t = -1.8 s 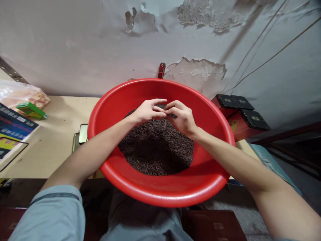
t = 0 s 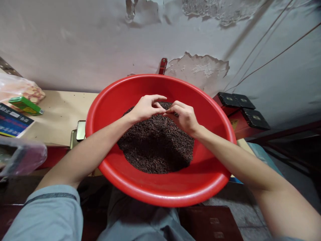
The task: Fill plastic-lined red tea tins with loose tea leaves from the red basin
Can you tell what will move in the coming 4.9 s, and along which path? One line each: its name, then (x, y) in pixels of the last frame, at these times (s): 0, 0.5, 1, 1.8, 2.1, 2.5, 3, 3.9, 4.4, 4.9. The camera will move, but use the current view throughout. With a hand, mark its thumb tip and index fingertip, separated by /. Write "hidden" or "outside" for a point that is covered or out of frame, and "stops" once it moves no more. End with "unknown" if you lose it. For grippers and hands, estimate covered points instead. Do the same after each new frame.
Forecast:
plastic-lined red tea tin: hidden (26, 126) (27, 125) (18, 78) (111, 49) (162, 97) (157, 99) (127, 146) (131, 147) (134, 142)
left hand: (164, 112)/(167, 100) (107, 87)/(98, 76) (29, 112)/(26, 110) (13, 82)/(19, 72) (115, 68)/(115, 32) (157, 107)/(159, 81) (148, 116)/(152, 107) (142, 125)/(146, 120) (138, 132)/(148, 133) unknown
right hand: (164, 113)/(166, 116) (163, 115)/(158, 107) (56, 121)/(36, 113) (39, 83)/(40, 81) (137, 75)/(136, 68) (172, 104)/(172, 87) unknown

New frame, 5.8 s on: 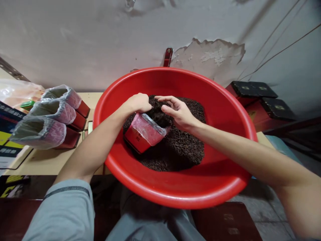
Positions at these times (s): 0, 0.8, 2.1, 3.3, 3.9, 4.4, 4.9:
right hand: (161, 106)/(158, 102) (166, 102)/(165, 102) (159, 101)/(155, 104) (163, 102)/(160, 101) (161, 121)/(160, 119) (155, 89)/(154, 100) (160, 120)/(161, 112)

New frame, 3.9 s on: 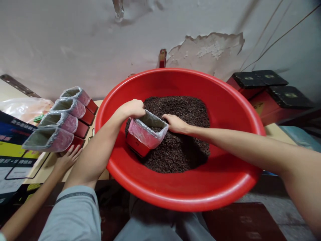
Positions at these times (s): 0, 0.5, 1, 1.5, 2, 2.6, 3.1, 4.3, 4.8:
right hand: (161, 122)/(160, 120) (147, 93)/(149, 103) (160, 121)/(161, 114) (159, 107)/(161, 111) (158, 103)/(158, 104) (162, 119)/(166, 124) (157, 99)/(154, 106) (161, 100)/(160, 103) (159, 119)/(164, 119)

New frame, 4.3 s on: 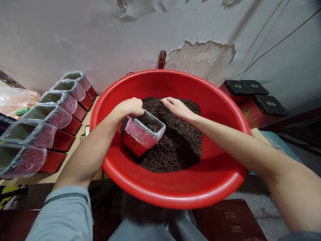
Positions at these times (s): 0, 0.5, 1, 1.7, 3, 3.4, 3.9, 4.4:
right hand: (160, 100)/(158, 103) (156, 119)/(160, 119) unknown

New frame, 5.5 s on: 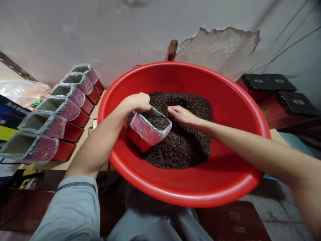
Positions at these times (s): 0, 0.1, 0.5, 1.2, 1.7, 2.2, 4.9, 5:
plastic-lined red tea tin: (148, 129) (149, 129) (148, 130) (147, 130) (148, 130) (149, 129) (175, 89) (179, 86)
left hand: (145, 111)/(143, 112) (145, 111)/(143, 111) (144, 111)/(143, 112) (146, 111)/(144, 112) (144, 112)/(143, 112) (145, 111)/(143, 112) (150, 111)/(143, 102) (150, 112)/(143, 102)

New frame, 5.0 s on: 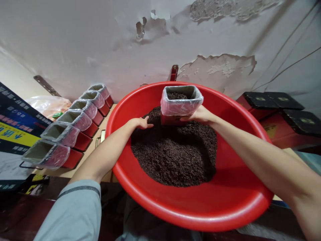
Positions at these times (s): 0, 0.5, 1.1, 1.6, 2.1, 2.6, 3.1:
plastic-lined red tea tin: (180, 104) (183, 104) (179, 120) (182, 122) (175, 125) (180, 115) hidden
left hand: (154, 125)/(148, 116) (162, 131)/(153, 116) (158, 118)/(157, 113) (177, 120)/(191, 117) (174, 117)/(186, 117) (158, 105)/(158, 96) (167, 143)/(165, 131)
right hand: (179, 121)/(175, 108) (180, 120)/(178, 105) (189, 135)/(185, 112) (187, 135)/(182, 111) (178, 139)/(172, 122) (183, 133)/(176, 116) unknown

